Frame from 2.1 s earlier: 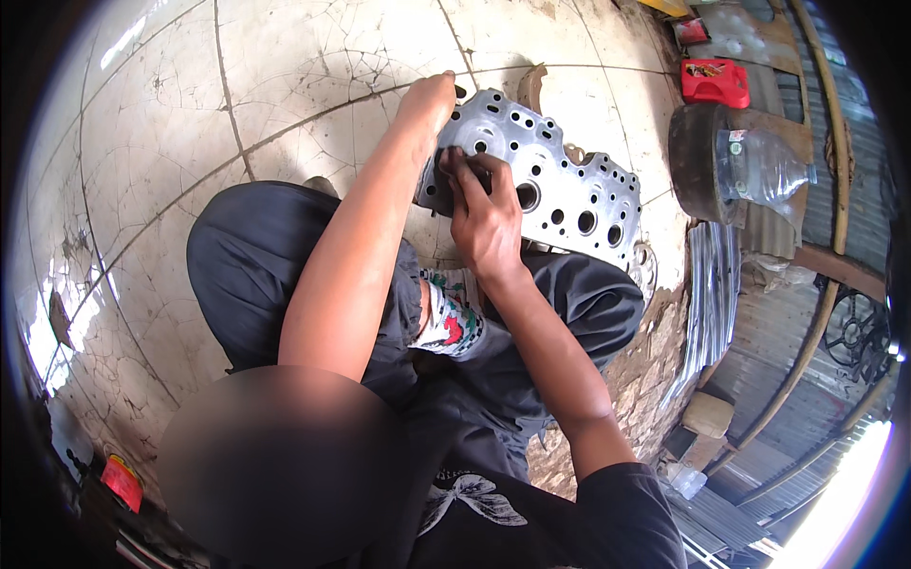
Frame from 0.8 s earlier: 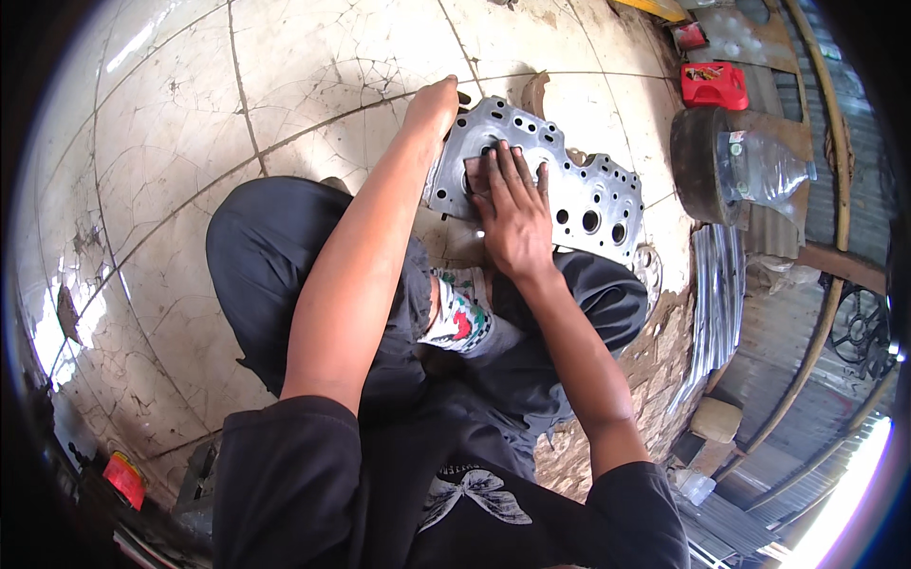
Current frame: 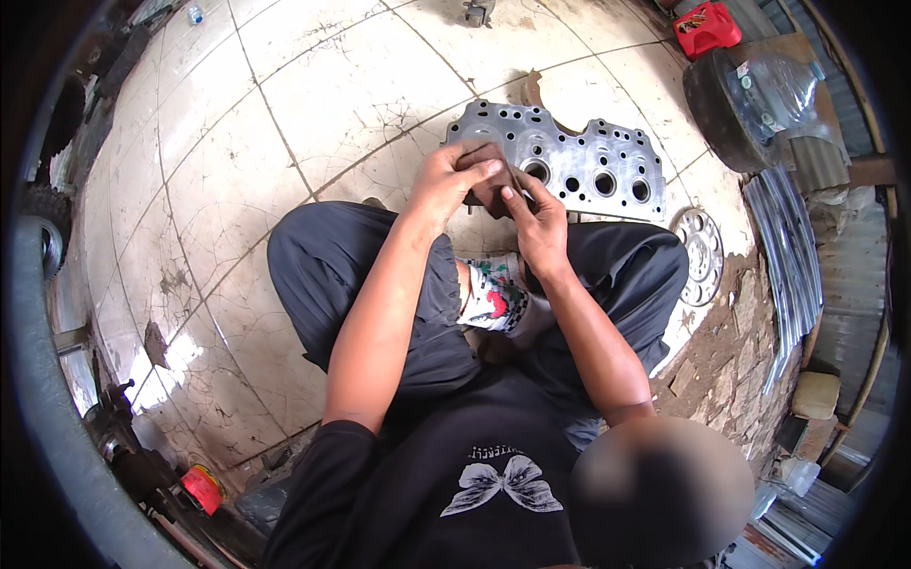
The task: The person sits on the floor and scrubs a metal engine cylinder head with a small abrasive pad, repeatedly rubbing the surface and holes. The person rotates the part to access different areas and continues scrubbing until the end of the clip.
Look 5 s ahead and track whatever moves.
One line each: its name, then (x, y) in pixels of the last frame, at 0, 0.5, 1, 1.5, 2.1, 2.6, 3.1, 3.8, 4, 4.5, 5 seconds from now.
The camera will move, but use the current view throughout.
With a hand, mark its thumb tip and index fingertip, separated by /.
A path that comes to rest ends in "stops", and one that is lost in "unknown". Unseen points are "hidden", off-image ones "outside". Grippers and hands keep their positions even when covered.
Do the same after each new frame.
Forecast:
brown abrasive pad: (490, 178) (433, 178) (442, 175) (449, 177) (458, 184) (455, 177) (453, 189) (451, 202) (448, 191) stops
left hand: (492, 159)/(490, 151) (441, 162)/(431, 154) (447, 156)/(441, 153) (451, 152)/(441, 155) (452, 158)/(441, 163) (453, 153)/(440, 160) (458, 159)/(442, 164) (458, 167)/(439, 169) (450, 158)/(434, 161) (454, 165)/(438, 171) (455, 153)/(433, 161)
right hand: (505, 187)/(503, 168) (548, 168)/(540, 154) (524, 107)/(536, 88) (523, 109)/(531, 98) stops

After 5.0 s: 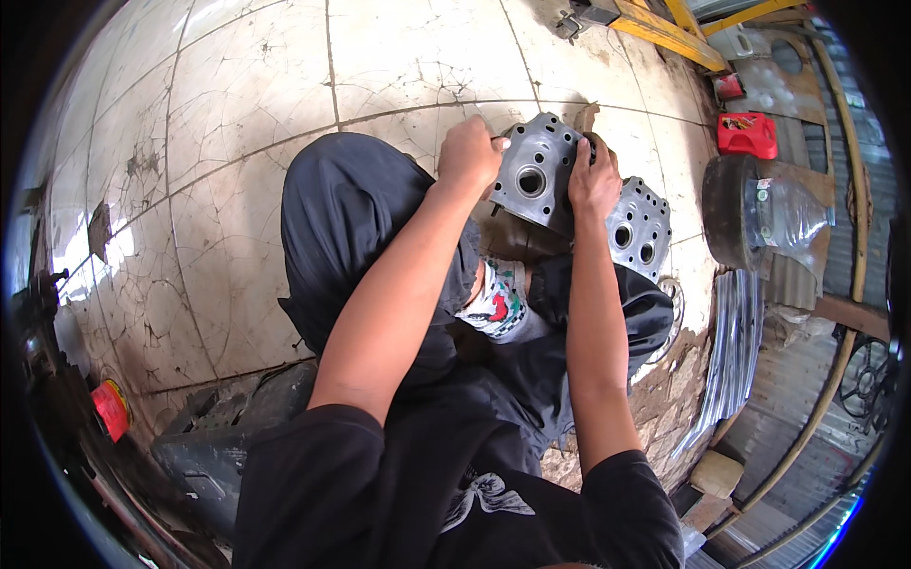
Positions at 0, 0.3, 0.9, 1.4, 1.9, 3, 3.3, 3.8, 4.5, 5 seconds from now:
brown abrasive pad: (490, 176) (487, 187) (482, 196) (481, 190) (487, 184) (473, 190) (475, 184) (470, 191) (478, 195) (503, 123)
left hand: (508, 147)/(481, 144) (505, 149)/(478, 147) (507, 160)/(480, 156) (501, 154)/(470, 144) (502, 147)/(489, 142) (499, 162)/(484, 139) (502, 159)/(484, 137) (503, 164)/(488, 144) (506, 156)/(480, 145) (525, 125)/(512, 116)
right hand: (585, 141)/(592, 136) (584, 141)/(592, 135) (585, 143)/(595, 137) (593, 137)/(601, 148) (593, 138)/(603, 152) (592, 139)/(603, 147) stops

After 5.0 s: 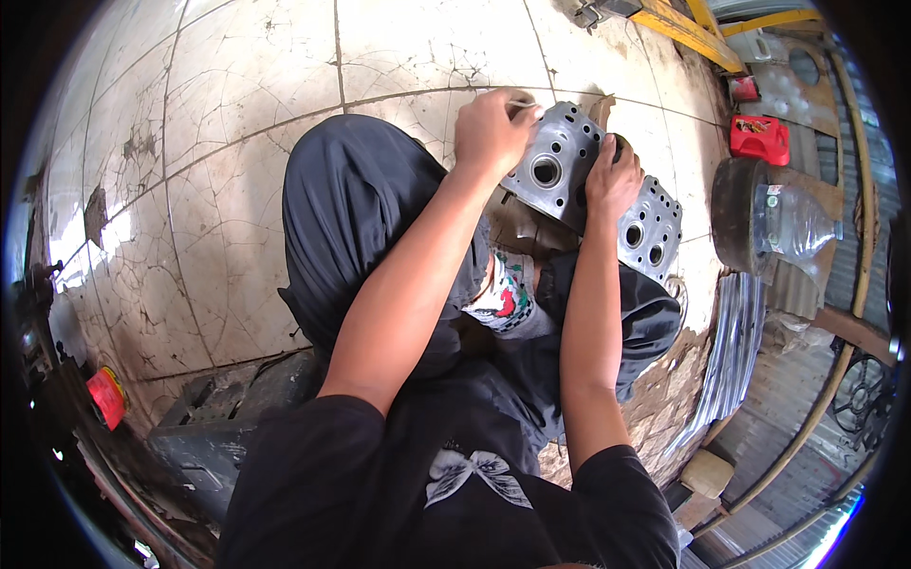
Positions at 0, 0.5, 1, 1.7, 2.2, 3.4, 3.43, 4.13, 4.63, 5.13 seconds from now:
brown abrasive pad: (518, 111) (570, 151) (601, 166) (587, 167) (522, 110) hidden hidden hidden hidden hidden
left hand: (542, 114)/(527, 103) (575, 140)/(571, 121) (580, 148)/(573, 139) (584, 156)/(569, 139) (528, 118)/(523, 109) (529, 137)/(514, 136) (530, 137)/(516, 137) (523, 133)/(521, 124) (512, 156)/(510, 147) (515, 159)/(505, 155)
right hand: (609, 137)/(621, 138) (582, 164)/(588, 140) (600, 168)/(607, 160) (572, 177)/(593, 166) (575, 138)/(581, 122) (604, 151)/(604, 143) stops

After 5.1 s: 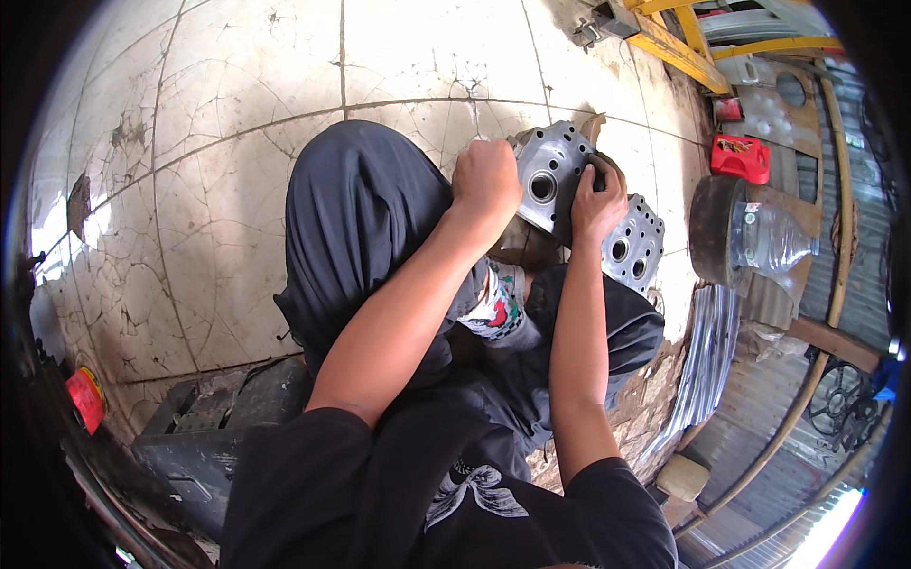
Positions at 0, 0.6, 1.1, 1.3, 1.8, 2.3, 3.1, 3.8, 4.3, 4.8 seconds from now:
brown abrasive pad: hidden hidden hidden hidden hidden hidden (492, 219) (484, 216) (549, 157) (580, 199)
left hand: (509, 172)/(500, 169) (518, 151)/(501, 150) (511, 165)/(492, 166) (514, 153)/(493, 163) (521, 133)/(499, 144) (510, 158)/(483, 156) (501, 175)/(480, 172) (495, 173)/(479, 167) (560, 140)/(543, 128) (582, 193)/(569, 179)
right hand: (592, 166)/(594, 158) (590, 163)/(594, 156) (591, 168)/(594, 159) (590, 167)/(592, 158) (590, 165)/(593, 156) (592, 164)/(595, 157) (588, 164)/(593, 159) (585, 165)/(591, 163) (592, 172)/(597, 166) (571, 204)/(585, 191)

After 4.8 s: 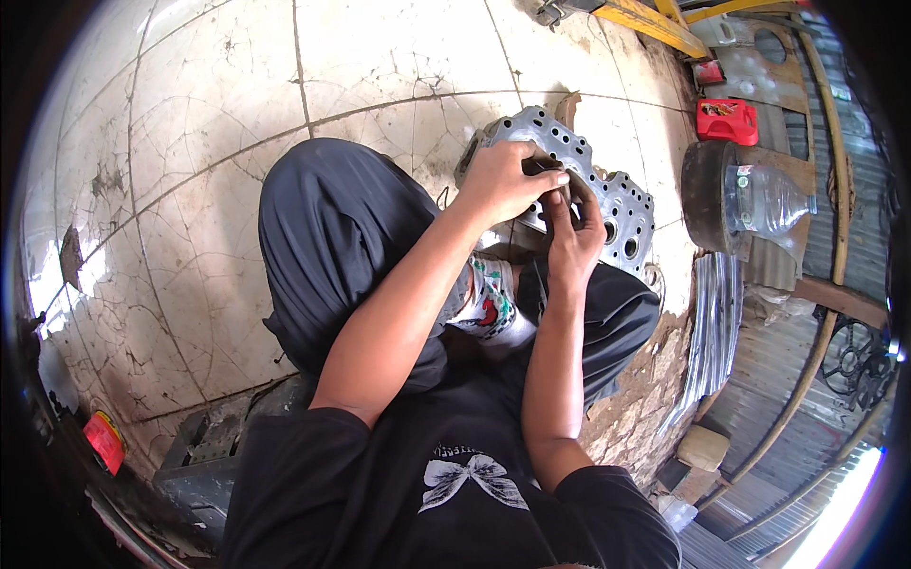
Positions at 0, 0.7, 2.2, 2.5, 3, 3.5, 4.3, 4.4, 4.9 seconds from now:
brown abrasive pad: (558, 185) (565, 217) (537, 181) (496, 163) (495, 166) (494, 141) (481, 163) (491, 139) (481, 164)
left hand: (559, 180)/(545, 166) (556, 193)/(562, 180) (493, 93)/(485, 91) (481, 121)/(477, 127) (509, 115)/(484, 116) (525, 125)/(488, 123) (521, 124)/(488, 127) stops
right hand: (550, 192)/(564, 176) (588, 215)/(592, 191) (523, 177)/(525, 165) (495, 158)/(491, 148) (490, 164)/(484, 153) (494, 143)/(489, 136) (482, 160)/(480, 151) (490, 140)/(488, 131) (484, 160)/(482, 154)

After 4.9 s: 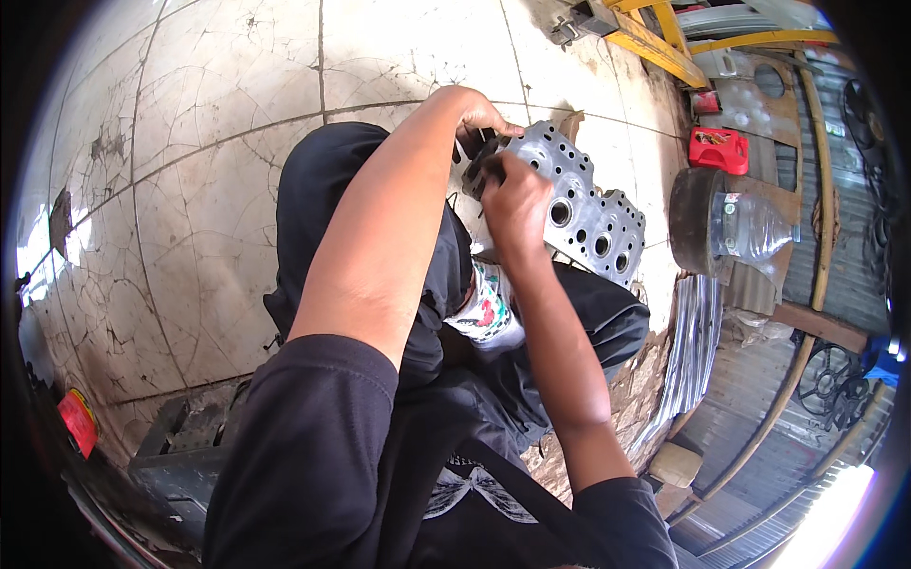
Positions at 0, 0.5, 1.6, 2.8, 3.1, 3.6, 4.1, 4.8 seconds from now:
brown abrasive pad: (491, 169) (501, 155) (513, 148) (496, 180) (496, 181) (519, 148) (497, 179) (547, 197)
left hand: (529, 138)/(492, 139) (530, 113)/(488, 119) (531, 131)/(497, 120) (526, 127)/(498, 127) (524, 123)/(494, 127) (522, 104)/(499, 111) (513, 101)/(495, 104) (521, 99)/(499, 106)
right hand: (494, 165)/(493, 160) (506, 154)/(499, 151) (505, 154)/(507, 146) (490, 177)/(493, 170) (488, 181)/(491, 174) (519, 153)/(516, 144) (491, 176)/(494, 167) (529, 185)/(539, 185)

